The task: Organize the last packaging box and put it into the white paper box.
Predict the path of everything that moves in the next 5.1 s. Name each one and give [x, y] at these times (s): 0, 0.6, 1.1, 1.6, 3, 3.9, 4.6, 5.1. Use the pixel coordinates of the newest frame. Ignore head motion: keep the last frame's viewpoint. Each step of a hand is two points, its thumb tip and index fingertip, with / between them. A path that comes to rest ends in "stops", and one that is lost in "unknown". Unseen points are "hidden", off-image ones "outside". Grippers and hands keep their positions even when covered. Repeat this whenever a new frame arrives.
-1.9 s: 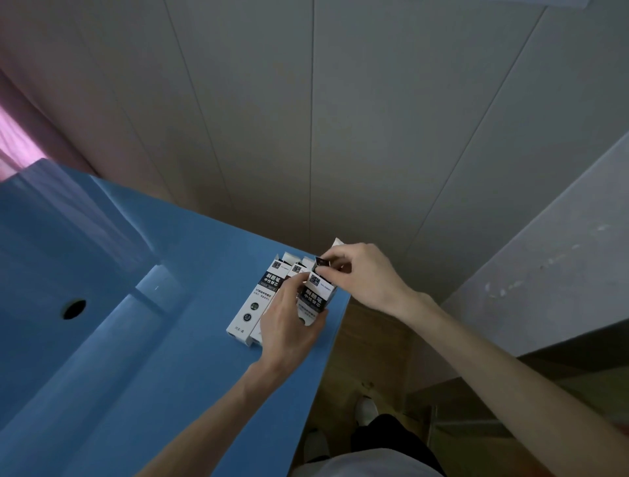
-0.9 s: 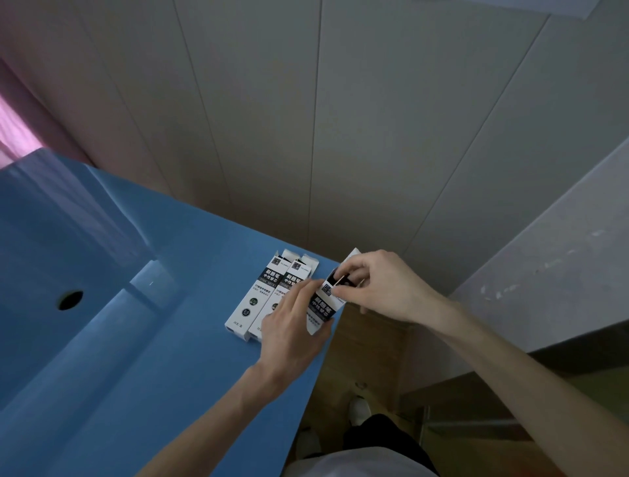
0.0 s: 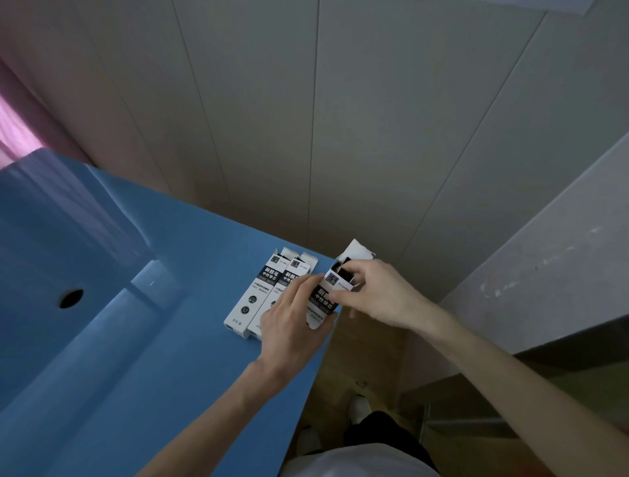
white pen refill box: [323, 297] [324, 288] [326, 290] [322, 299] [322, 311] [318, 310] [323, 312] [327, 319]
left hand: [335, 316]/[319, 276] [333, 303]/[315, 266] [331, 306]/[313, 269] [329, 315]/[314, 277] [327, 328]/[315, 289] [309, 287]/[313, 274] [319, 279]/[341, 272] [315, 277]/[341, 276]
right hand: [329, 292]/[330, 281] [331, 272]/[333, 250] [342, 282]/[340, 256] [333, 297]/[330, 274] [337, 297]/[329, 308] [328, 277]/[323, 269] [332, 288]/[330, 266] [351, 280]/[337, 274]

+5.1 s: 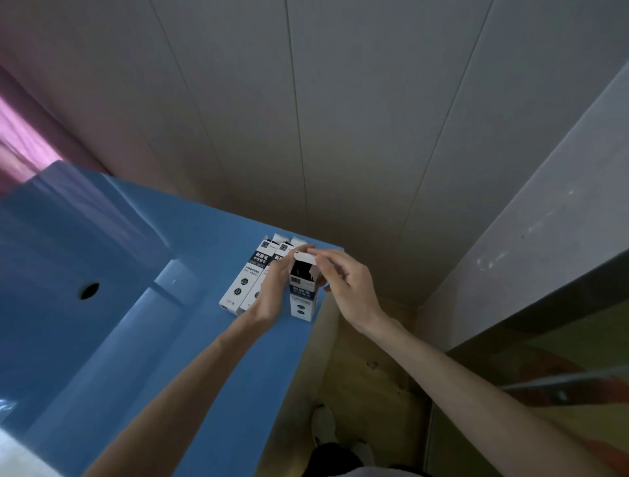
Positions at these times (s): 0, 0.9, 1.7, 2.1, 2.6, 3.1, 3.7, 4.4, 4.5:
white pen refill box: [303, 291] [228, 340] [151, 380] [161, 374] [149, 373] [146, 369] [163, 364] [155, 368] [152, 370]
left hand: [290, 255]/[316, 253] [241, 284]/[260, 306] [189, 317]/[224, 318] [190, 312]/[226, 318] [188, 338]/[215, 333] [188, 338]/[213, 310] [198, 336]/[220, 304] [195, 334]/[215, 309] [193, 334]/[212, 314]
right hand: [321, 254]/[309, 250] [255, 279]/[250, 293] [177, 339]/[183, 329] [201, 333]/[204, 320] [207, 331]/[213, 322] [196, 335]/[204, 320] [200, 329]/[209, 315] [197, 334]/[207, 318] [195, 337]/[205, 319]

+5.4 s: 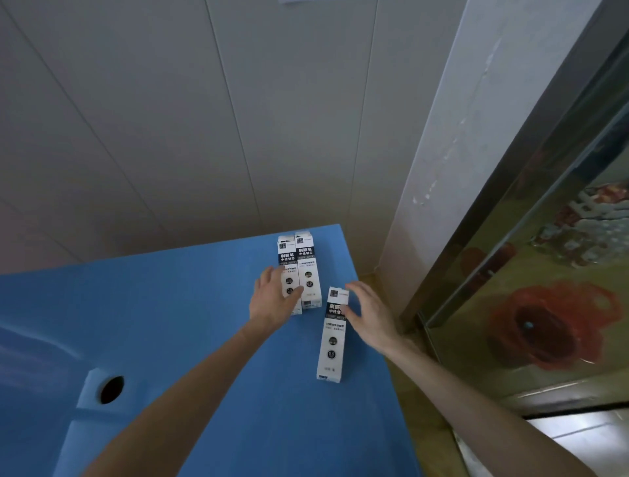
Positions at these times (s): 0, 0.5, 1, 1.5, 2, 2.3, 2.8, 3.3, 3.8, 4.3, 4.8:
white pen refill box: [309, 270] [308, 269] [302, 278] [308, 305] [310, 338] [310, 378] [301, 395] [302, 410] [303, 408] [300, 411] [304, 381]
white pen refill box: [290, 274] [289, 273] [279, 286] [278, 306] stops
left hand: [299, 287]/[282, 269] [291, 256]/[293, 258] [274, 266]/[270, 259] [287, 299]/[274, 276] [274, 320]/[251, 293] [304, 366]/[291, 325] [295, 367]/[294, 336] [295, 378]/[297, 350] [296, 378]/[291, 346] [294, 373]/[297, 349] [301, 374]/[292, 344]
right hand: [342, 306]/[346, 284] [304, 262]/[310, 261] [294, 263]/[301, 247] [309, 288]/[316, 271] [313, 307]/[316, 289] [307, 339]/[317, 313] [320, 347]/[311, 332] [312, 351]/[316, 345] [315, 347]/[308, 339] [309, 361]/[306, 342] [321, 349]/[329, 321]

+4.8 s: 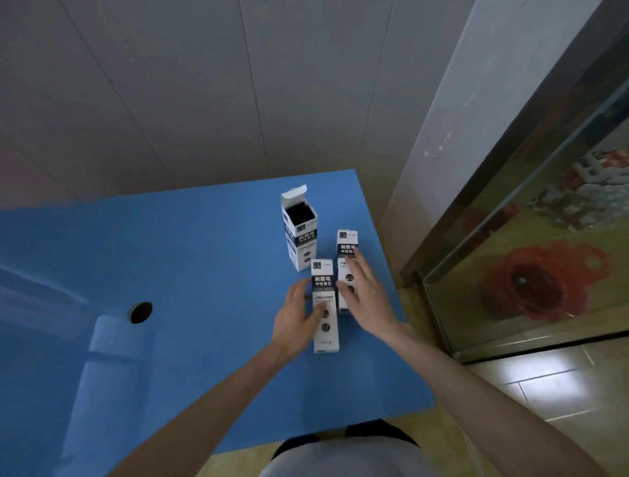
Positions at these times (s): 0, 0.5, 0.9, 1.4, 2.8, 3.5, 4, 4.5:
white pen refill box: [348, 271] [350, 302] [350, 302] [350, 302] [350, 302] [353, 317] stops
white pen refill box: [324, 305] [327, 312] [327, 312] [327, 312] [327, 312] [326, 319] [323, 317] [324, 314]
white pen refill box: [301, 235] [301, 235] [296, 242] [288, 306] [294, 309] [298, 314] [295, 323] [295, 317]
left hand: [321, 299]/[312, 274] [300, 260]/[282, 248] [300, 227]/[281, 190] [292, 277]/[286, 256] [294, 307]/[286, 294] [308, 323]/[298, 298] [295, 282]/[313, 288] [316, 281]/[309, 278]
right hand: [340, 279]/[346, 256] [348, 259]/[347, 245] [306, 204]/[296, 213] [299, 257]/[290, 249] [343, 305]/[351, 299] [334, 321]/[342, 296] [349, 279]/[339, 277] [335, 283]/[340, 265]

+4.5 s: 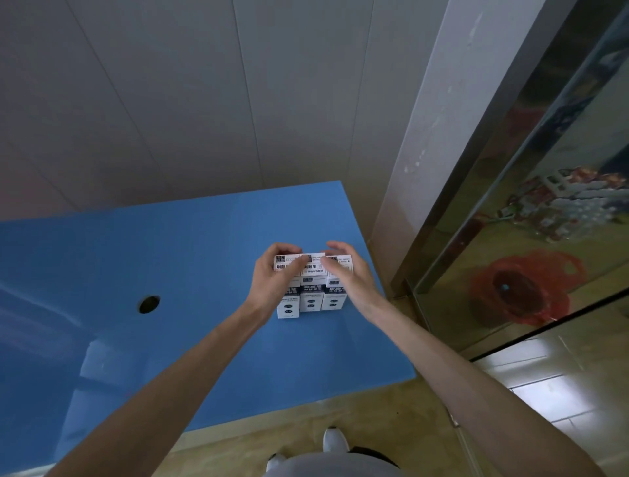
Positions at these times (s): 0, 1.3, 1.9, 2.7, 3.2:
white pen refill box: [336, 285] [335, 291] [341, 294] [344, 298] [344, 298]
white pen refill box: [313, 286] [314, 294] [321, 298] stops
white pen refill box: [288, 289] [294, 302] [300, 302] stops
left hand: [305, 258]/[300, 257] [303, 277]/[290, 250] [309, 279]/[303, 263] [311, 282]/[299, 258] [315, 285]/[308, 260]

